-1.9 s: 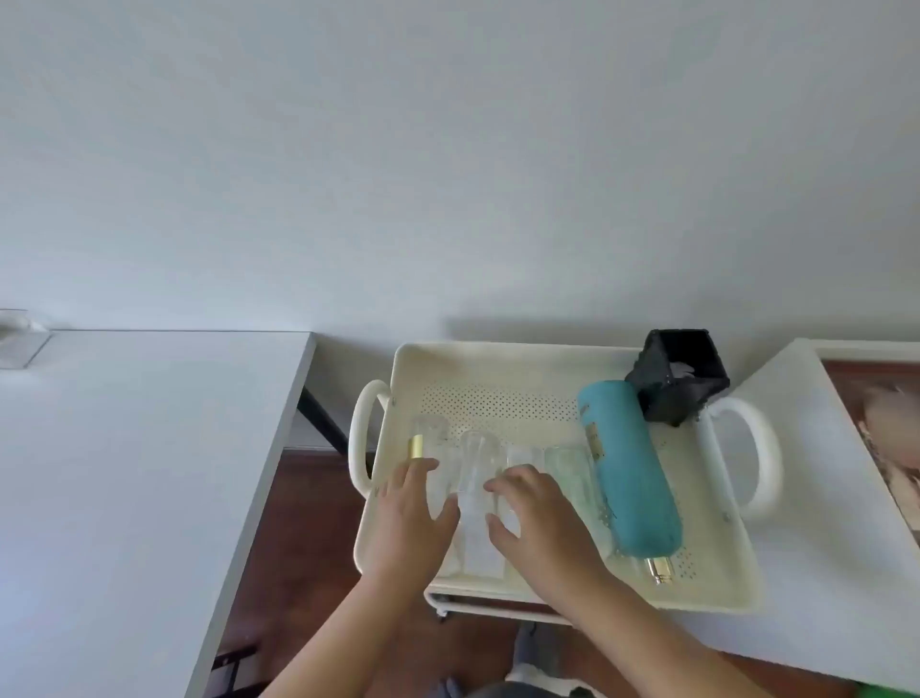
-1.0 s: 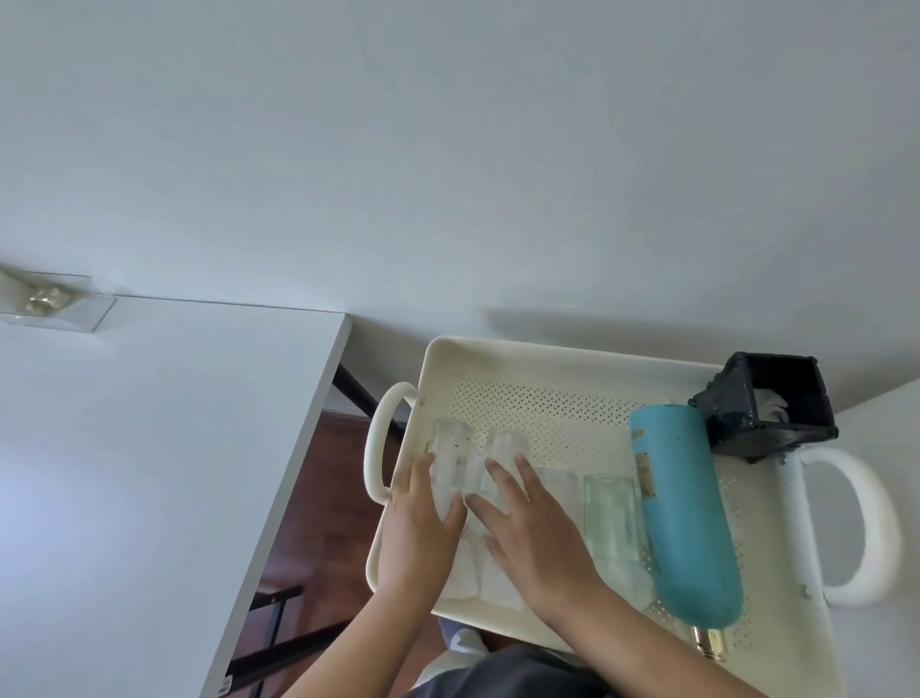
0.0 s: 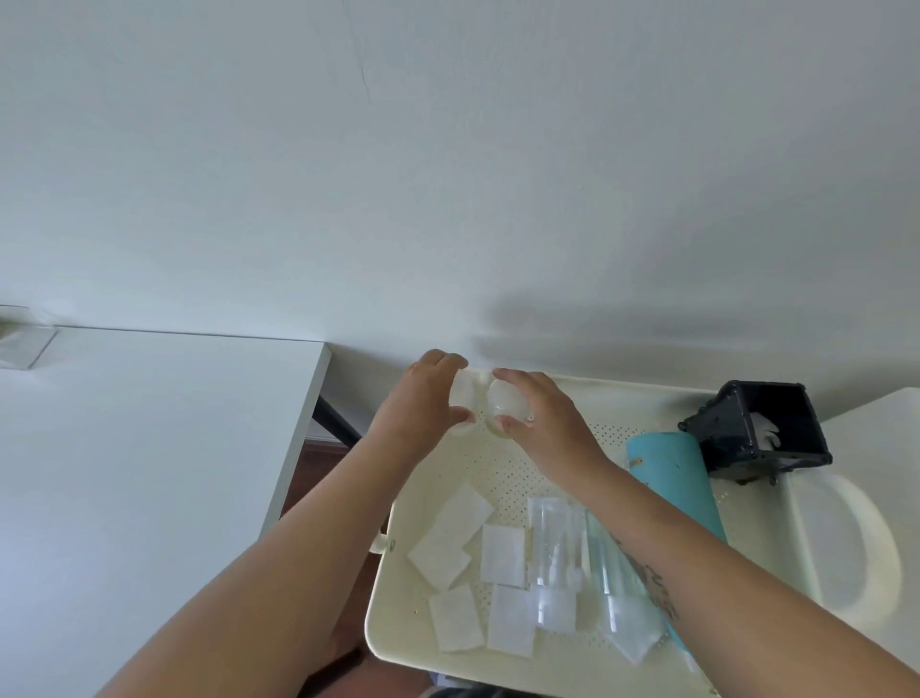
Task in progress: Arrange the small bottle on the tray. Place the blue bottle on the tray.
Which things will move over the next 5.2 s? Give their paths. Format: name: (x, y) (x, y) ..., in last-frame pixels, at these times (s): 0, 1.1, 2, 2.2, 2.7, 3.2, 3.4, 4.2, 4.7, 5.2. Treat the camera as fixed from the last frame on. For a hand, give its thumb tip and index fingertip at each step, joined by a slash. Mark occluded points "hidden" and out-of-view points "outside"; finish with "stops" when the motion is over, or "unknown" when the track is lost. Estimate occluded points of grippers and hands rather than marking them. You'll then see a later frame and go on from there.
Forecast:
small clear bottle with white cap: (555, 561) (555, 561) (575, 576) (572, 568) (560, 482) (576, 447) (582, 431) (575, 413) stops
small greenish bottle with white cap: (618, 579) (618, 579) (624, 559) (621, 550) (613, 490) (612, 460) (620, 439) (598, 411) (599, 409) (618, 417)
large blue bottle with gold cap: (676, 486) (676, 486) (676, 486) (676, 486) (676, 486) (676, 486) (676, 486) (676, 486) (676, 486) (671, 513)
left hand: (470, 412)/(463, 362) (523, 484)/(515, 457) (588, 601)/(545, 543) (575, 592)/(544, 538) (569, 475)/(555, 435) (570, 451)/(581, 401) (572, 430)/(580, 382) (560, 414)/(568, 374) (558, 422)/(568, 373) (619, 434)/(623, 378)
right hand: (499, 416)/(496, 369) (593, 519)/(602, 477) (593, 622)/(602, 555) (599, 612)/(603, 547) (617, 477)/(617, 453) (607, 461)/(600, 418) (615, 440)/(609, 396) (593, 414)/(589, 373) (591, 424)/(597, 371) (674, 580)/(709, 525)

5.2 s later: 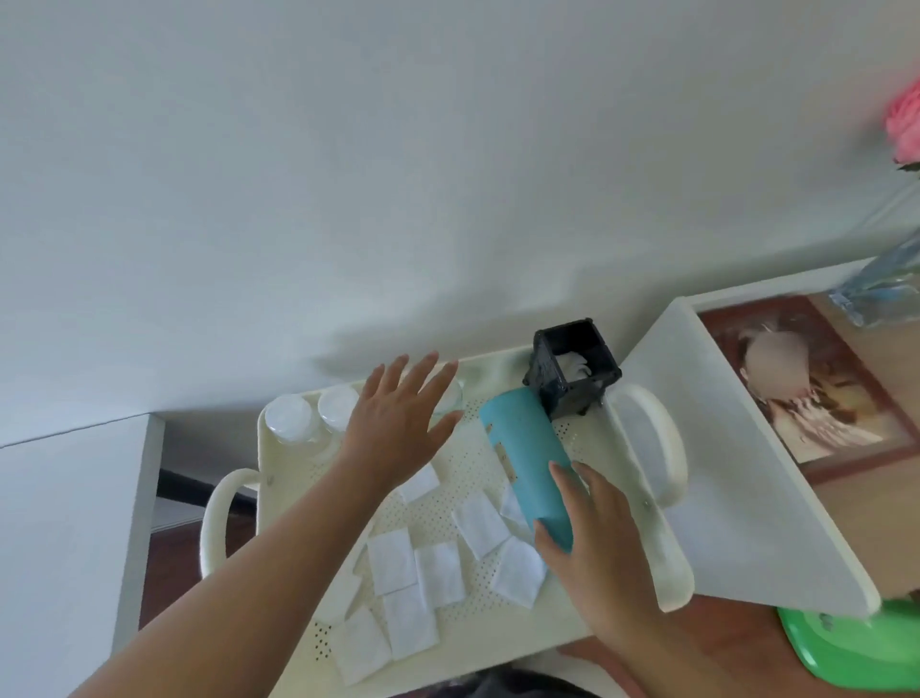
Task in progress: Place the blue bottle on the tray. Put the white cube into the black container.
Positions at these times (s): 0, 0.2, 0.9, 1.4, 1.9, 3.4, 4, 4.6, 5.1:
large blue bottle with gold cap: (530, 465) (539, 477) (541, 462) (532, 437) (508, 378) (500, 371) (501, 374) (499, 367) (499, 367)
left hand: (458, 411)/(451, 358) (453, 414)/(449, 365) (508, 503)/(535, 429) (515, 469)/(524, 396) (519, 424)/(507, 343) (501, 388)/(476, 323) (478, 392)/(461, 340) (350, 507)/(345, 499) (345, 544)/(339, 517)
right hand: (537, 524)/(554, 465) (533, 555)/(569, 474) (543, 541)/(583, 452) (538, 497)/(570, 422) (522, 381)/(536, 334) (518, 365)/(511, 311) (538, 370)/(537, 326) (468, 485)/(463, 477) (426, 500)/(408, 476)

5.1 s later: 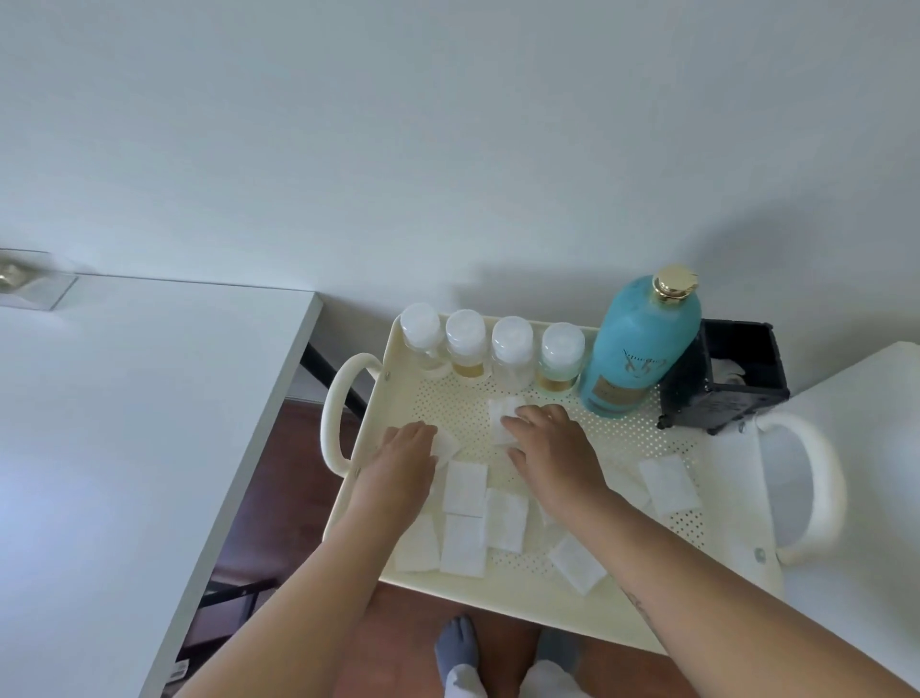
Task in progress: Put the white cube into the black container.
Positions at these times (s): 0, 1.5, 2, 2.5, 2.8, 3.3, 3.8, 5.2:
white square cotton pad: (506, 419) (540, 430) (745, 362) (731, 371) (724, 369) hidden hidden hidden
white square cotton pad: (443, 448) (469, 427) (612, 399) (653, 393) (676, 387) (716, 381) (784, 351) (761, 360)
left hand: (431, 452)/(432, 429) (461, 430)/(461, 430) (600, 401)/(601, 400) (644, 396)/(647, 387) (668, 386)/(671, 377) (707, 379)/(713, 368) (772, 343)/(772, 348) (803, 400)/(755, 403)
right hand: (514, 447)/(504, 419) (551, 458)/(547, 449) (757, 397)/(752, 378) (729, 373)/(753, 418) (711, 387)/(725, 407) (729, 391)/(726, 363) (794, 463)/(806, 415) (794, 464)/(800, 417)

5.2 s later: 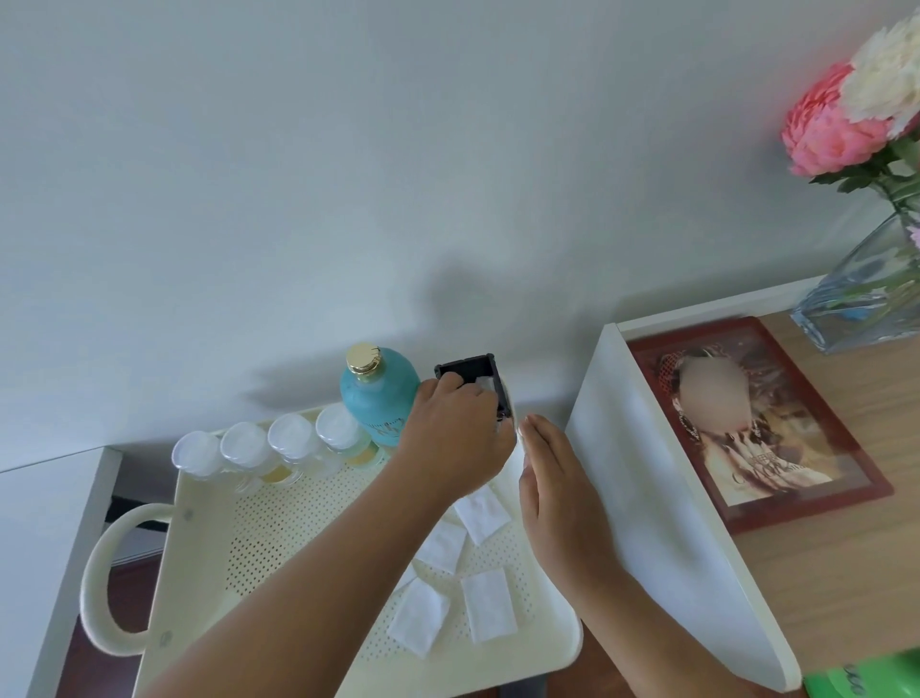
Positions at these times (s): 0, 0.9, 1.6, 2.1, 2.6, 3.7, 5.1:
white square cotton pad: hidden hidden (237, 629) (252, 583) (336, 518) (477, 381) (475, 388)
white square cotton pad: (344, 618) (344, 618) (349, 599) (392, 480) (467, 397) hidden hidden
left hand: (507, 414)/(489, 424) (236, 617)/(240, 574) (222, 624)/(230, 611) (249, 572)/(243, 579) (323, 517)/(317, 526) (456, 374)/(459, 380) (437, 414)/(452, 407)
right hand: (530, 465)/(524, 423) (373, 585)/(358, 555) (336, 618)/(339, 587) (381, 487)/(391, 467) (474, 393)/(467, 379) (530, 468)/(520, 423) (530, 467)/(525, 422)

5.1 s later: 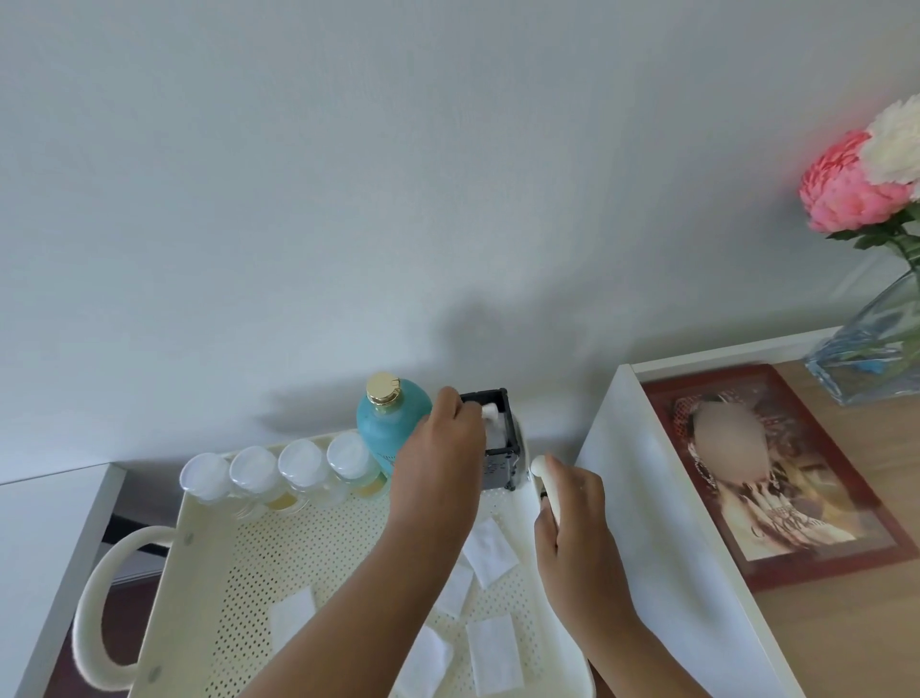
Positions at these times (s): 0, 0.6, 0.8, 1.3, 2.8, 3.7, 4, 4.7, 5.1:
white square cotton pad: (292, 619) (292, 619) (292, 619) hidden (288, 576) (361, 523) (394, 506) (504, 422) (488, 419)
white square cotton pad: (384, 600) (384, 600) (384, 600) (384, 600) (411, 521) (472, 432) (474, 435) hidden hidden
left hand: (453, 448)/(468, 442) (534, 450)/(484, 461) (524, 451)/(493, 449) (348, 530)/(351, 531) (288, 565)/(273, 562) (354, 517)/(343, 508) (390, 495)/(383, 484) (486, 425)/(492, 403) (506, 439)/(487, 450)
right hand: (545, 509)/(541, 461) (543, 510)/(540, 460) (546, 508)/(540, 462) (458, 556)/(453, 538) (422, 526)/(421, 515) (487, 422)/(498, 446) (497, 427)/(498, 446) (549, 521)/(558, 467) (547, 519)/(558, 466)

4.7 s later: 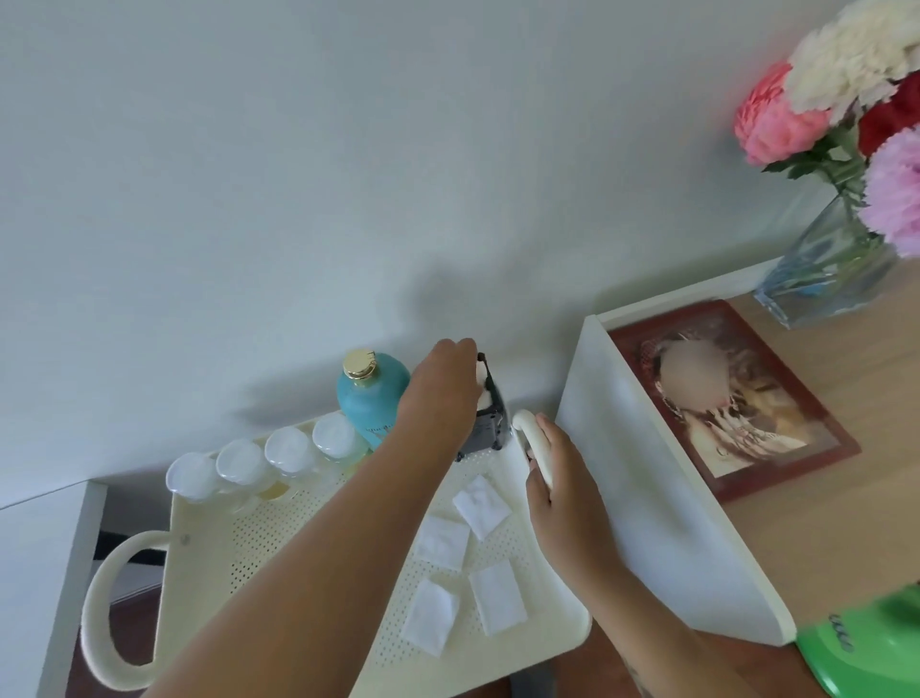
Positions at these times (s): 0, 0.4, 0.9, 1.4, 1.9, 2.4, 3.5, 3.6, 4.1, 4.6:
white square cotton pad: (482, 383) (466, 381) (464, 386) (461, 392) (461, 392) (461, 392) hidden hidden hidden hidden
white square cotton pad: (336, 651) (336, 651) (336, 651) (336, 651) (336, 651) (331, 653) (459, 390) (457, 394) (457, 390) hidden
white square cotton pad: outside outside outside outside outside (290, 696) (369, 512) (375, 502) (406, 459) (468, 388)
left hand: (465, 387)/(468, 366) (486, 398)/(468, 411) (507, 423)/(483, 400) (406, 494)/(404, 463) (278, 661)/(275, 626) (281, 696)/(276, 661) (355, 500)/(344, 479) (361, 493)/(350, 472) (391, 447)/(383, 432) (458, 377)/(454, 367)
right hand: (534, 468)/(537, 417) (532, 466)/(537, 416) (532, 466)/(534, 417) (517, 485)/(518, 440) (363, 641)/(348, 616) (320, 661)/(322, 639) (457, 381)/(453, 372) (458, 390)/(452, 379) (457, 412)/(464, 404) (520, 450)/(518, 423)

